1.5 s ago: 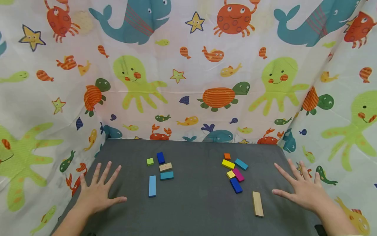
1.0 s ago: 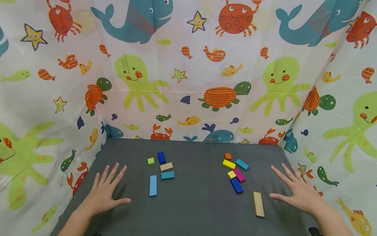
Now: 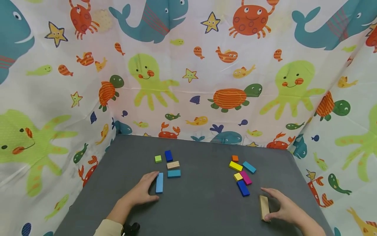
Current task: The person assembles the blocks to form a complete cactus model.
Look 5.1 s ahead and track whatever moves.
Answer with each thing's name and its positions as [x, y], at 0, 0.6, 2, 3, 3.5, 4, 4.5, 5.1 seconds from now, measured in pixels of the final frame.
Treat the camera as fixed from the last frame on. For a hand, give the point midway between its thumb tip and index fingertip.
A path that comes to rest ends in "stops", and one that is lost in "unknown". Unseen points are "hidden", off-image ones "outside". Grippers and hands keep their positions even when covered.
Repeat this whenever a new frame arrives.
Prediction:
long light blue block: [160, 183] [160, 183] [186, 191] [208, 203] [214, 212] stops
long natural wood block: [265, 208] [265, 207] [265, 207] [265, 207] [265, 207] [262, 200] [237, 186] [219, 182]
left hand: [161, 183] [164, 181] [188, 189] [210, 201] [216, 209] stops
right hand: [262, 201] [262, 206] [262, 206] [262, 206] [261, 206] [259, 200] [237, 185] [220, 182]

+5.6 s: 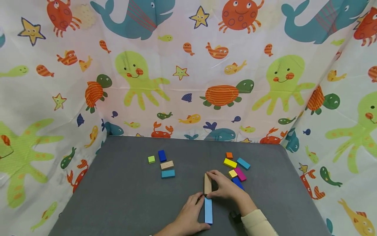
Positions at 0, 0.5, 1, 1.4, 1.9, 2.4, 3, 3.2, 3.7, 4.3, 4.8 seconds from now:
small yellow cube: [233, 174] [233, 174] [233, 174] [233, 174] [233, 174] [233, 174] [231, 172] [230, 170] [221, 167] [208, 170] [207, 173]
left hand: [210, 209] [210, 209] [211, 209] [212, 207] [213, 199] stops
right hand: [207, 183] [207, 184] [206, 184] [211, 177] [231, 170] [233, 171] [231, 172] [230, 170] [220, 167] [209, 169] [207, 172]

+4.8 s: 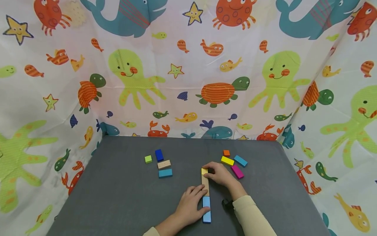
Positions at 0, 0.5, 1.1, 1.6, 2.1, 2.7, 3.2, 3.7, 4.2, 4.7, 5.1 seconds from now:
dark blue block: [234, 182] [234, 182] [234, 182] [235, 183] [231, 181] [221, 180] [217, 181] stops
right hand: [205, 171] [207, 168] [225, 174] [233, 182] [230, 180] [220, 179] [216, 180] [217, 175] [228, 159] [227, 159] [224, 159]

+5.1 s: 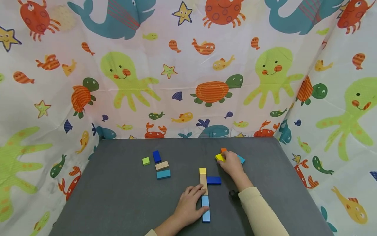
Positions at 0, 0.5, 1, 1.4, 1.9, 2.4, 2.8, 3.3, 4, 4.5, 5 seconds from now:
yellow rectangular block: [220, 159] [219, 163] [219, 163] [218, 166] [217, 169] stops
magenta block: [235, 168] [235, 168] [235, 168] [235, 168] [235, 168] [235, 168] [235, 168] [235, 168] [233, 166] [225, 157] [219, 156]
right hand: [221, 157] [219, 158] [219, 163] [218, 165] [218, 168] [217, 169] [221, 162] [232, 166] [232, 165] [224, 157] [219, 155]

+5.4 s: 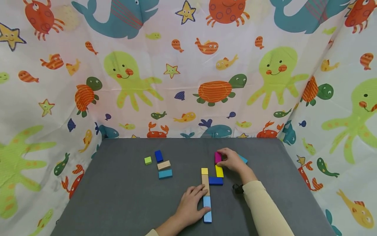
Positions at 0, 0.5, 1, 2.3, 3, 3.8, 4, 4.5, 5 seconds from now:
teal block: [166, 174] [166, 174] [166, 174] [165, 173] [167, 175] [189, 163] [194, 159] [202, 157] [204, 162]
left hand: [212, 198] [211, 198] [211, 198] [169, 170] [170, 173] [191, 163] [196, 158] [203, 156] [206, 159]
right hand: [218, 157] [218, 158] [219, 159] [218, 167] [219, 167] unknown

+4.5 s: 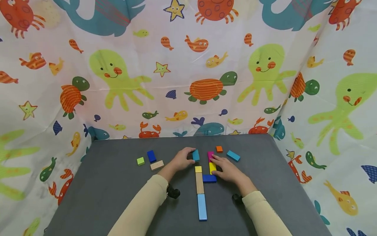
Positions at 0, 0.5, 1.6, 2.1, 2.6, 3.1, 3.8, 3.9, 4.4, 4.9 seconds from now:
teal block: [233, 156] [233, 156] [233, 156] [233, 156] [233, 156] [232, 157] [228, 152] [226, 151] [217, 147] [206, 147]
left hand: [197, 154] [199, 158] [204, 182] stops
right hand: [212, 165] [212, 165] [212, 165] [224, 153] [234, 154] [233, 155] [227, 151] [226, 150] [217, 146] [206, 146]

